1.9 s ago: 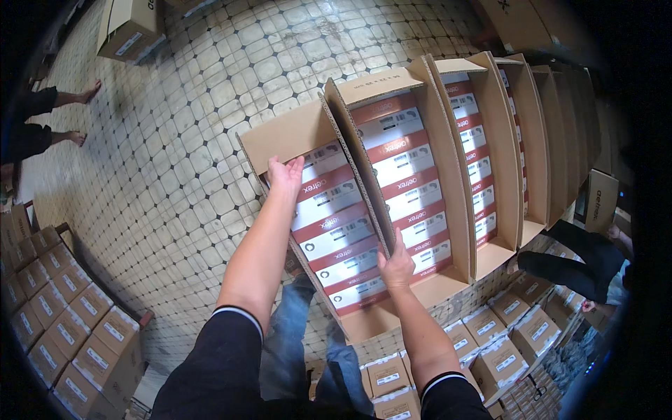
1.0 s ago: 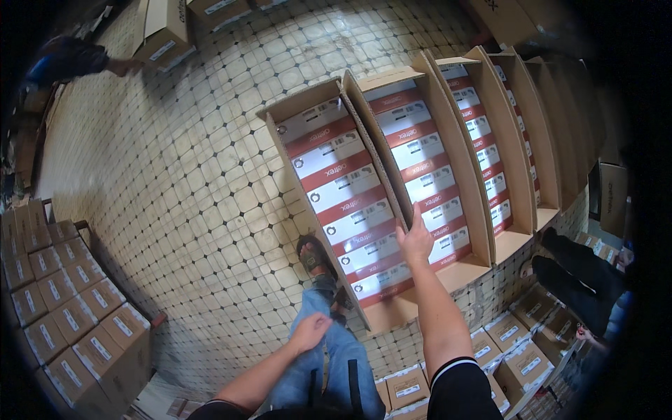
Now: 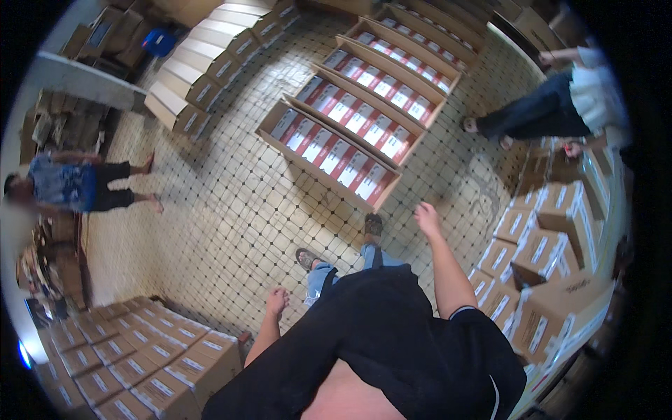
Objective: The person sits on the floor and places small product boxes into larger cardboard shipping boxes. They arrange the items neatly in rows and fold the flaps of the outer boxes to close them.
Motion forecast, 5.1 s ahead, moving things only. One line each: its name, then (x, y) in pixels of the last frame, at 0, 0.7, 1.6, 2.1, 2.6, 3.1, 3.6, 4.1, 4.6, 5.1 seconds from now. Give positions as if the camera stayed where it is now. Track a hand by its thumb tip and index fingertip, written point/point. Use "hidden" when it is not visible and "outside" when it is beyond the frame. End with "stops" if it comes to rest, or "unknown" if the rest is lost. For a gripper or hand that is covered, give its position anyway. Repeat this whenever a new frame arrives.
left hand: (283, 287)/(285, 288) (248, 315)/(246, 316) (208, 250)/(210, 251) (196, 225)/(199, 227) (166, 131)/(168, 132) (192, 161)/(195, 165) (183, 106)/(185, 109) (214, 86)/(216, 91) (231, 11)/(232, 15) (261, 25)/(263, 30)
right hand: (417, 207)/(419, 203) (366, 273)/(374, 270) (310, 185)/(318, 185) (293, 184)/(304, 186) (266, 189)/(277, 193) (279, 165)/(284, 172) (263, 20)/(270, 20) (336, 50)/(338, 56) (312, 13)/(311, 15) outside

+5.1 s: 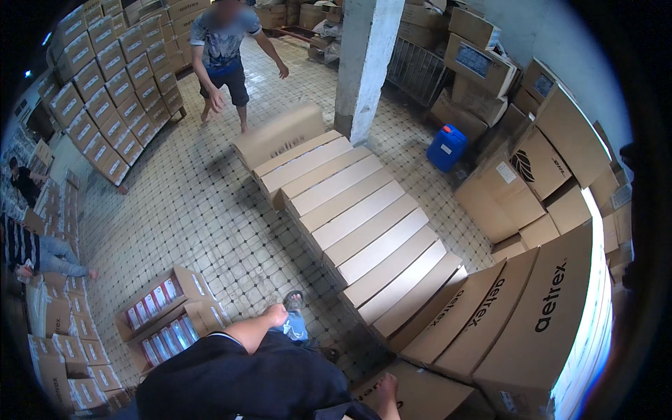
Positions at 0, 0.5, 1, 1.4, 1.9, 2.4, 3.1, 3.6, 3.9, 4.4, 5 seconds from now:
long cardboard carton of shoe boxes: (433, 311) (433, 311) (433, 311) (421, 299) (421, 301) (426, 299) (427, 299) (427, 297) (428, 295) (422, 300) (421, 301)
left hand: (287, 314)/(283, 314) (335, 316)/(331, 314) (375, 329)/(390, 314) (381, 325)/(396, 313) (382, 316)/(394, 305) (404, 305)/(415, 298) (404, 306)/(414, 296) (391, 312)/(407, 308) (387, 316)/(402, 312) (391, 314)/(392, 310) (392, 314)/(392, 310)
right hand: (386, 373)/(384, 374) (368, 354)/(370, 353) (392, 323)/(408, 322) (397, 324)/(412, 323) (416, 343)/(416, 342) (434, 330)/(437, 328) (435, 330)/(439, 327) (419, 335)/(425, 330) (408, 323)/(415, 318) (394, 326)/(401, 327) (392, 334)/(397, 334)

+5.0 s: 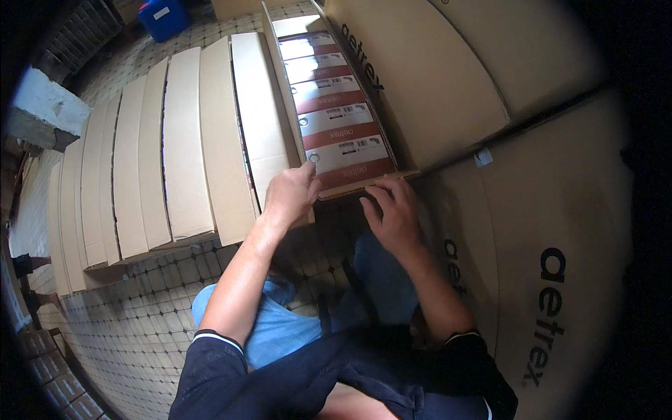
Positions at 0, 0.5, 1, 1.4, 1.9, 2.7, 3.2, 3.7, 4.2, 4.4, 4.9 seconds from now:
long cardboard carton of shoe boxes: (331, 110) (327, 100) (315, 93) (310, 81) (307, 76) (308, 77) (320, 91) (322, 91) (321, 89) (321, 88) (317, 83)
left hand: (318, 179)/(309, 175) (321, 183)/(317, 175) (330, 188)/(321, 183) (325, 203)/(332, 193) (315, 217)/(325, 200) (324, 201)/(319, 190) (275, 227)/(267, 206) (293, 213)/(288, 190) (296, 211)/(292, 187) (287, 220)/(279, 195) (274, 245)/(262, 204)
right hand: (365, 202)/(371, 191) (356, 178)/(365, 159) (316, 53)/(312, 60) (320, 23)/(309, 35) outside/(304, 8) (346, 69)/(353, 65) (350, 100)/(358, 97) (348, 100)/(357, 97) (349, 100)/(357, 96) (348, 99)/(357, 96) (351, 82)/(355, 76)

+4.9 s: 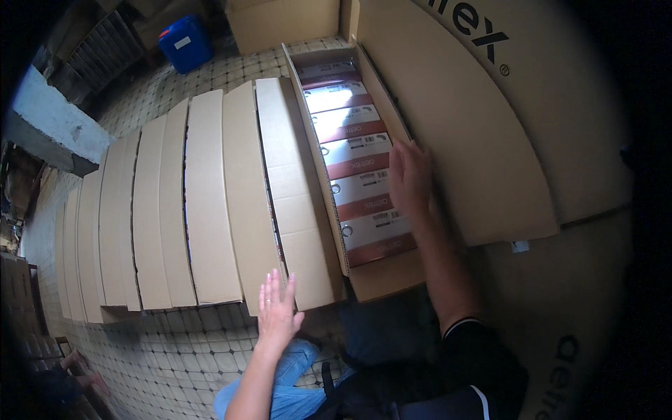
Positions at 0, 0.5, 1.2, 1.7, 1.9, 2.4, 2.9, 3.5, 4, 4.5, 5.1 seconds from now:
long cardboard carton of shoe boxes: (357, 163) (378, 149) stops
long cardboard carton of shoe boxes: (269, 191) (264, 192) (283, 198) (268, 174) (269, 153) (267, 152) (268, 166) (276, 169) (276, 166) (273, 182) (279, 180)
left hand: (302, 314)/(292, 276) (261, 314)/(243, 281) (260, 308)/(244, 278) (177, 183)/(171, 186) (160, 125)/(152, 134) (159, 128)/(152, 137) (186, 180)/(176, 175) (246, 262)/(237, 232) (229, 260)/(231, 255) (231, 272)/(236, 263) (249, 281)/(236, 267)
right hand: (390, 153)/(394, 144) (297, 309)/(293, 275) (334, 284)/(341, 260) (309, 122)/(335, 138) (296, 66)/(326, 87) (291, 68)/(321, 86) (299, 134)/(321, 145) (319, 236)/(329, 209) (251, 226)/(271, 208) (281, 291)/(285, 283) (317, 196)/(327, 172)

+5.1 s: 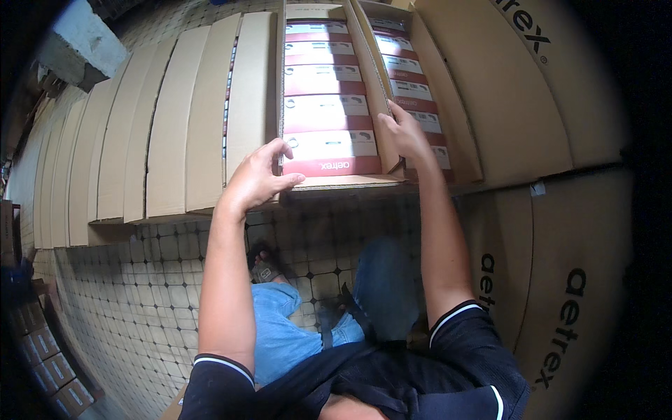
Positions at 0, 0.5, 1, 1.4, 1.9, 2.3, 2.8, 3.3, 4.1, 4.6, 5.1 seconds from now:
long cardboard carton of shoe boxes: (328, 100) (334, 102) (327, 96) (321, 101) (319, 75) (324, 93) (317, 64) (321, 80) stops
left hand: (300, 178)/(286, 163) (303, 145)/(298, 118) (290, 70)/(279, 65) (253, 87)/(246, 93) (276, 81)/(265, 87) (279, 83)/(271, 89) (280, 81)/(272, 88) (274, 86)/(263, 93) (276, 87)/(267, 97) (280, 87)/(272, 98) (270, 81)/(260, 94)
right hand: (376, 113)/(383, 98) (383, 117)/(396, 93) (388, 124)/(401, 107) (390, 138)/(405, 122) (360, 87)/(378, 59) (327, 26)/(314, 39) (301, 8)/(305, 1) (376, 107)/(383, 90) (372, 111)/(378, 97) stops

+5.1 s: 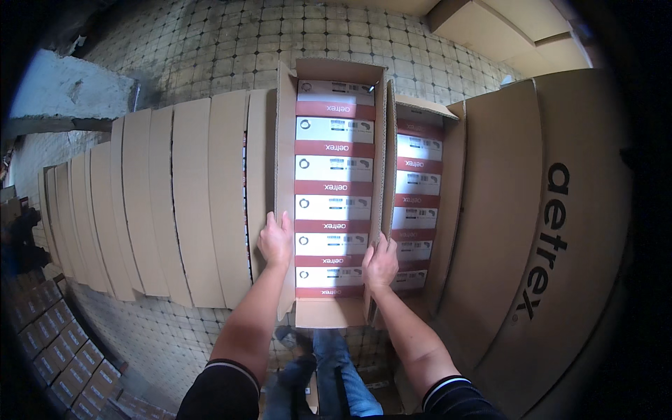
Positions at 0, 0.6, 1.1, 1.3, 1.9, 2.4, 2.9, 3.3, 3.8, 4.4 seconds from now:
long cardboard carton of shoe boxes: (334, 191) (344, 205) stops
long cardboard carton of shoe boxes: (246, 197) (246, 197) (246, 197) (246, 197) (259, 219) stops
left hand: (284, 213)/(274, 218) (256, 302)/(254, 294) (255, 306)/(252, 276) (255, 302)/(251, 269) (233, 294)/(224, 287) (231, 291)/(224, 291) (205, 286)/(203, 287) (205, 289)/(203, 290) (208, 288)/(206, 288) (233, 300)/(224, 288)
right hand: (371, 248)/(381, 233) (289, 322)/(301, 310) (257, 307)/(272, 283) (262, 302)/(269, 284) (293, 304)/(298, 305) (290, 304)/(296, 308) (284, 301)/(293, 298) (279, 301)/(290, 296) (280, 303)/(289, 299) (270, 310)/(277, 308)

